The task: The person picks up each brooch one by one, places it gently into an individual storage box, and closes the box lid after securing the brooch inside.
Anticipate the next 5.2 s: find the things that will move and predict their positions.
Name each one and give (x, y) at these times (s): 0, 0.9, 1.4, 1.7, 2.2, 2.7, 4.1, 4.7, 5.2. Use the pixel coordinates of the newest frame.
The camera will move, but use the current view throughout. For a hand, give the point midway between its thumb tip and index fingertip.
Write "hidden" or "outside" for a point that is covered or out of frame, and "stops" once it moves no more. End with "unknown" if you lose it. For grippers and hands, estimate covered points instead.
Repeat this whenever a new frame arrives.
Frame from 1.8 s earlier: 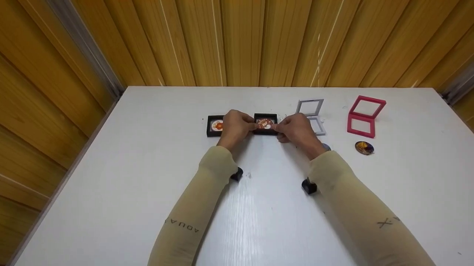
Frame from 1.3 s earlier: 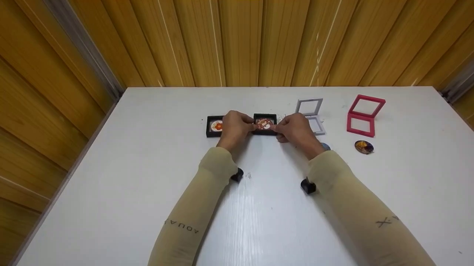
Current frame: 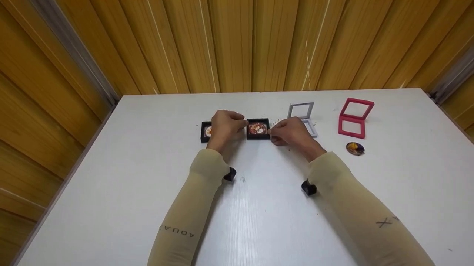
round blue brooch: (315, 151) (315, 151) (315, 151) (315, 151) (315, 152) (316, 152) (313, 143) (309, 128) (305, 120)
left hand: (250, 123) (275, 120) (292, 125) (304, 138) (313, 149) (314, 153) (306, 140) (300, 127) (294, 120)
right hand: (273, 136) (293, 134) (309, 135) (316, 141) (324, 149) (322, 152) (322, 140) (318, 128) (314, 121)

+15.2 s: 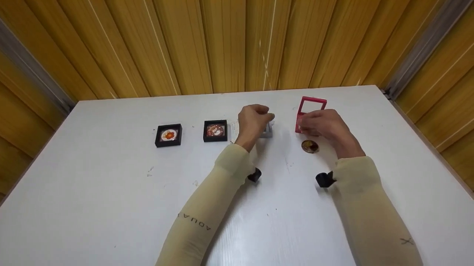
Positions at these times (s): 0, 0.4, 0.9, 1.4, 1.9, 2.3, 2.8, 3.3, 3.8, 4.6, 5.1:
round dark and yellow brooch: (310, 146) (310, 146) (310, 146) (310, 146) (310, 147) (310, 146) (311, 143) (314, 123) (313, 118) (310, 123) (309, 124)
left hand: (275, 114) (299, 113) (306, 119) (305, 129) (308, 143) (307, 145) (304, 132) (301, 122) (302, 125) (300, 121) (303, 120)
right hand: (303, 124) (321, 127) (323, 128) (322, 135) (321, 143) (319, 147) (319, 142) (323, 120) (323, 116) (320, 121) (319, 121)

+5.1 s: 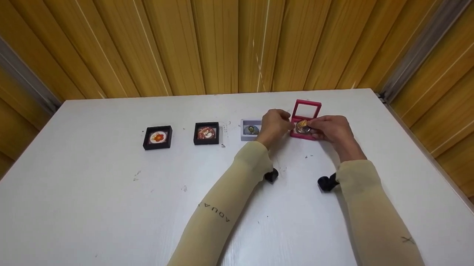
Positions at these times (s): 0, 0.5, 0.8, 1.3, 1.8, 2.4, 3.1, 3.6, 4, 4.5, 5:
left hand: (297, 123) (299, 122) (299, 121) (300, 120) (300, 120) (302, 117) (302, 110) (303, 106) (302, 110) (298, 118) (296, 120)
right hand: (313, 125) (312, 126) (313, 126) (313, 126) (313, 127) (314, 125) (318, 132) (316, 138) (317, 136) (317, 134) (317, 127)

